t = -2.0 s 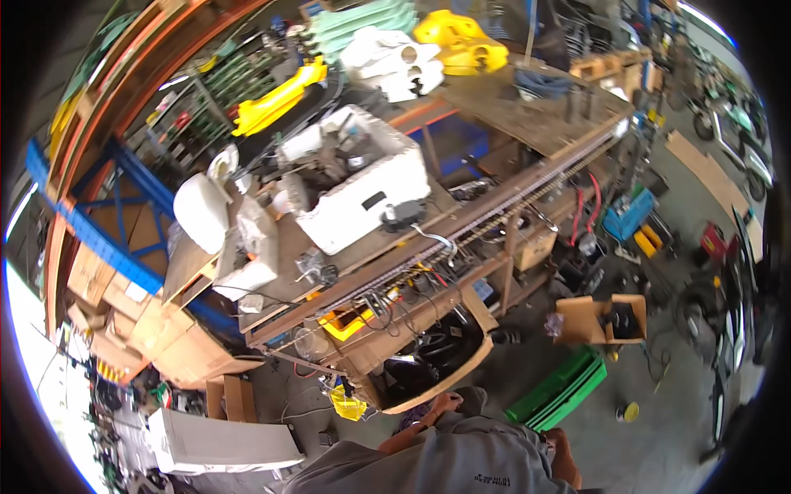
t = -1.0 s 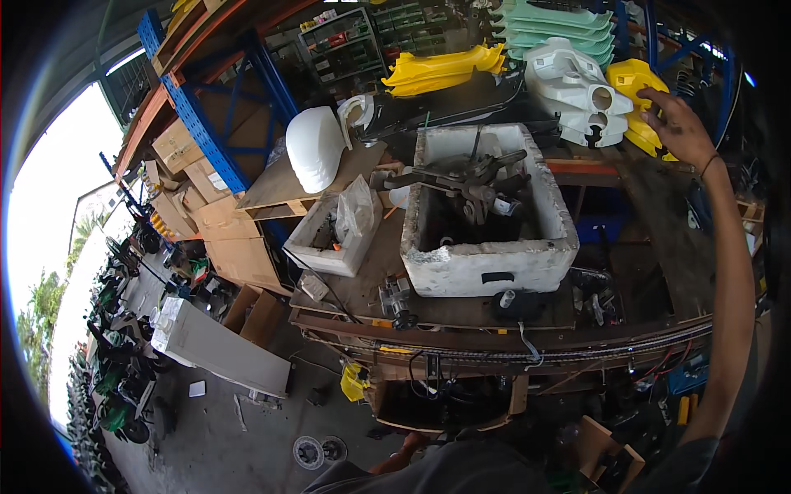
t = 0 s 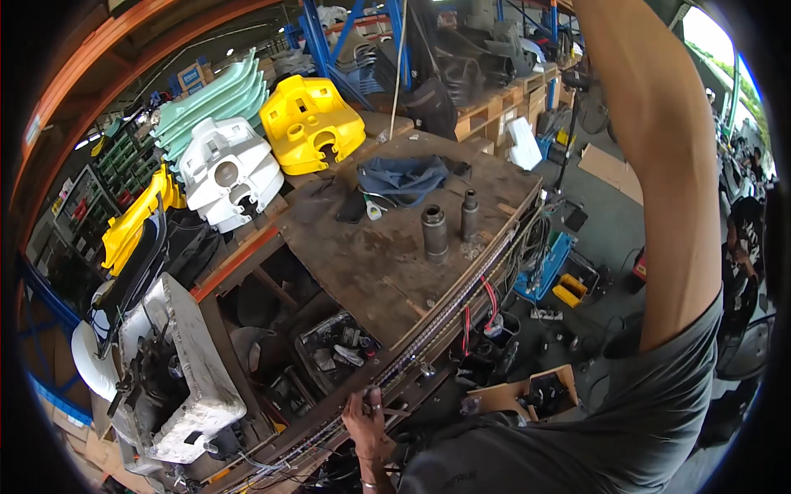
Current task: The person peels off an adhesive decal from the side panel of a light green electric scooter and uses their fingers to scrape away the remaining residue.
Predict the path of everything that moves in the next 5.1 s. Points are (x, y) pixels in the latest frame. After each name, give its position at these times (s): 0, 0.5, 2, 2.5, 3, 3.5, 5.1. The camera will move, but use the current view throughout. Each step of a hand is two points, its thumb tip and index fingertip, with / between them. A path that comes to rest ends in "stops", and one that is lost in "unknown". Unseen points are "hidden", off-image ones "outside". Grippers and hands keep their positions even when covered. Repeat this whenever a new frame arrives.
clear plastic water bottle with green label: (507, 358) (507, 358) (502, 394) (506, 445) outside outside outside
small white bottle cap: hidden hidden (503, 374) (515, 417) (438, 472) hidden outside
left hand: (375, 394)/(369, 394) (363, 348)/(350, 351) (371, 339)/(357, 323) (407, 407)/(391, 388) (437, 475)/(449, 464) outside/(472, 492) outside

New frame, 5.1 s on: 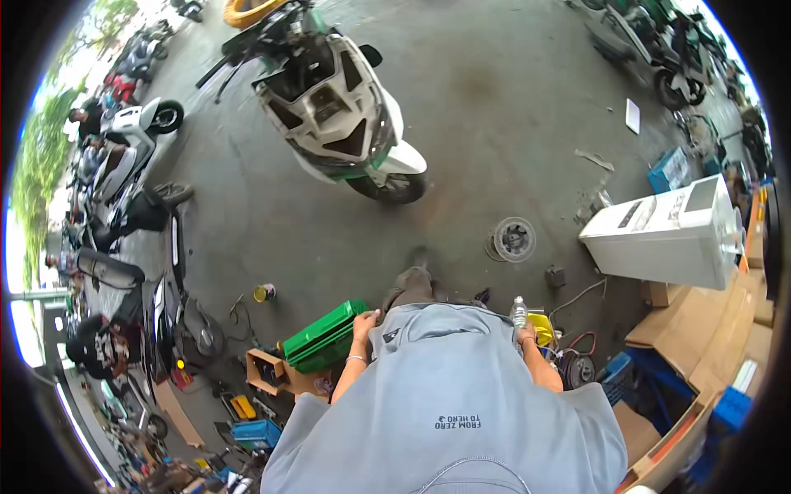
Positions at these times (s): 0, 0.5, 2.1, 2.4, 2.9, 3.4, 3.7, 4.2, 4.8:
clear plastic water bottle with green label: (520, 320) (528, 218) (565, 234) (589, 219) (640, 211) (641, 214) (645, 218) (647, 223) (648, 215)
small white bottle cap: (377, 312) hidden (534, 76) (580, 95) hidden hidden hidden hidden hidden
left hand: (380, 311)/(377, 314) (379, 252)/(378, 256) (532, 70)/(524, 68) (574, 90)/(567, 91) (544, 91)/(536, 91) (562, 96)/(554, 97) (558, 99)/(548, 97) (544, 93)/(530, 87) (544, 95)/(529, 88)
right hand: (509, 325)/(523, 323) (520, 226)/(532, 216) (572, 221)/(570, 245) (603, 211)/(594, 234) (643, 204)/(652, 227) (647, 209)/(652, 236) (649, 212)/(656, 242) (649, 218)/(656, 244) (652, 212)/(660, 238)

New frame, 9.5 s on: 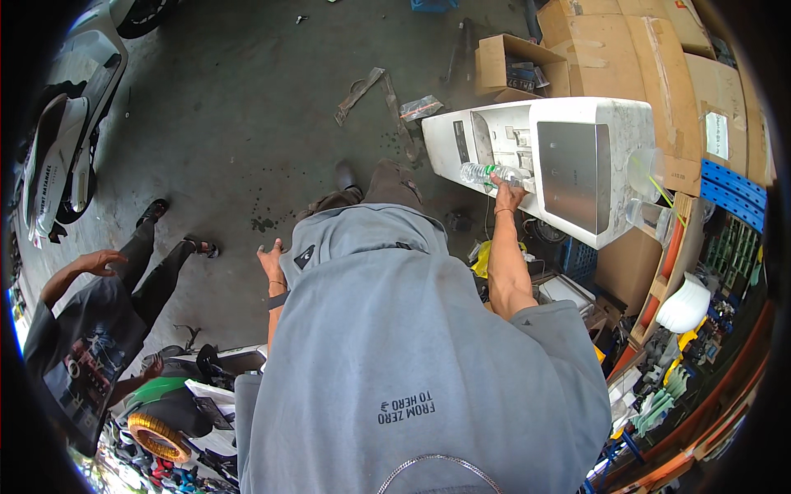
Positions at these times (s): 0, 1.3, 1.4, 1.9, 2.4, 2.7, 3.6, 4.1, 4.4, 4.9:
clear plastic water bottle with green label: (491, 175) (489, 175) (490, 176) (492, 175) (495, 173) (492, 172) (491, 174) (489, 173) (493, 174) (458, 157)
left hand: (278, 240)/(259, 246) (279, 232)/(261, 236) (279, 231)/(262, 236) (286, 231)/(267, 238) (289, 234)/(270, 243) (284, 232)/(264, 240) (283, 223)/(264, 233) (281, 224)/(261, 232) (281, 228)/(265, 234) (304, 253)/(298, 258)
right hand: (492, 175)/(526, 176) (494, 176)/(506, 174) (496, 174)/(507, 173) (495, 173)/(511, 172) (496, 172)/(504, 172) (495, 171)/(504, 172) (495, 171)/(502, 169) (496, 169)/(501, 170) (493, 171)/(518, 176) (450, 170)/(469, 150)

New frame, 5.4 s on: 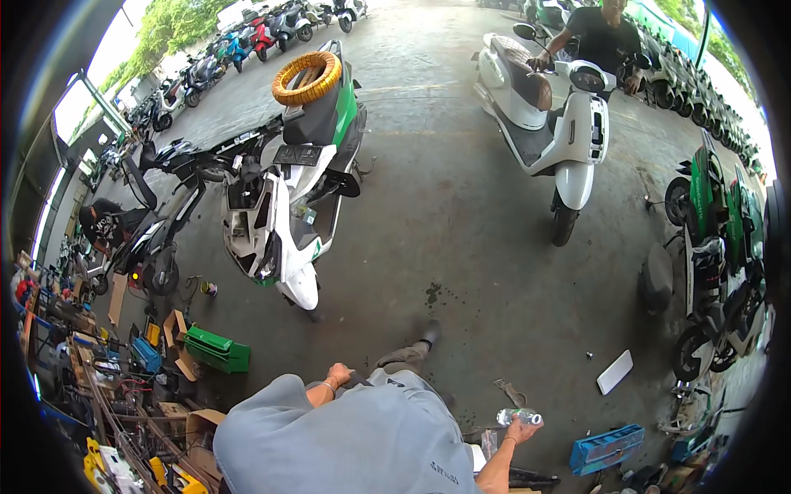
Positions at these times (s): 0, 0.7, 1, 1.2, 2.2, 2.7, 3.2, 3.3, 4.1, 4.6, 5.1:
clear plastic water bottle with green label: (519, 417) (479, 267) (467, 226) (455, 197) (337, 75) (312, 46) outside outside outside outside (279, 39)
small white bottle cap: (384, 337) (329, 324) (343, 328) (362, 308) hidden hidden hidden hidden hidden hidden hidden
left hand: (355, 373)/(347, 371) (330, 321)/(330, 326) (342, 324)/(343, 331) (363, 305)/(365, 313) (349, 243)/(352, 246) (346, 223)/(348, 227) (316, 190)/(317, 194) (310, 185)/(312, 188) (301, 183)/(302, 185) (301, 185)/(302, 187) (330, 202)/(332, 205)
right hand: (515, 419)/(538, 418) (474, 269)/(497, 261) (462, 225)/(482, 214) (450, 193)/(467, 182) (334, 77)/(340, 66) (310, 54)/(309, 37) outside outside outside outside (290, 44)/(269, 36)

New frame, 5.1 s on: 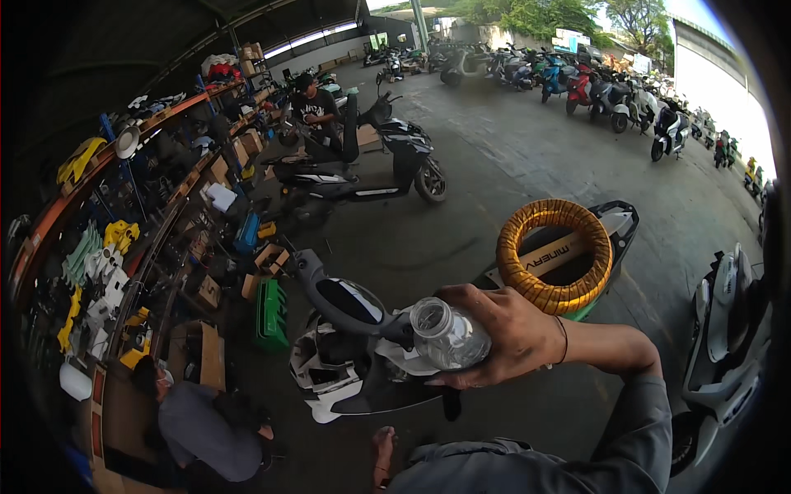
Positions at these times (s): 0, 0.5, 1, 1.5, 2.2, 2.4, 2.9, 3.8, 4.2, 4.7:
clear plastic water bottle with green label: (447, 337) (419, 408) (409, 418) (387, 429) (342, 403) (346, 406) (337, 405) (343, 412) (329, 420) (333, 418)
left hand: (390, 426)/(391, 427) (440, 432)/(429, 400) (442, 433)/(424, 418) (419, 438)/(397, 427) (372, 411)/(358, 406) (374, 413)/(359, 408) (364, 413)/(352, 409) (368, 415)/(333, 411) (349, 422)/(322, 418) (337, 425)/(323, 413)
right hand: (448, 382)/(441, 301) (434, 432)/(413, 386) (439, 370)/(435, 331) (429, 349)/(435, 334) (441, 351)/(442, 333) (443, 350)/(443, 334) (443, 348)/(444, 333) (442, 336)/(443, 323) (438, 338)/(440, 327) (446, 346)/(447, 333)

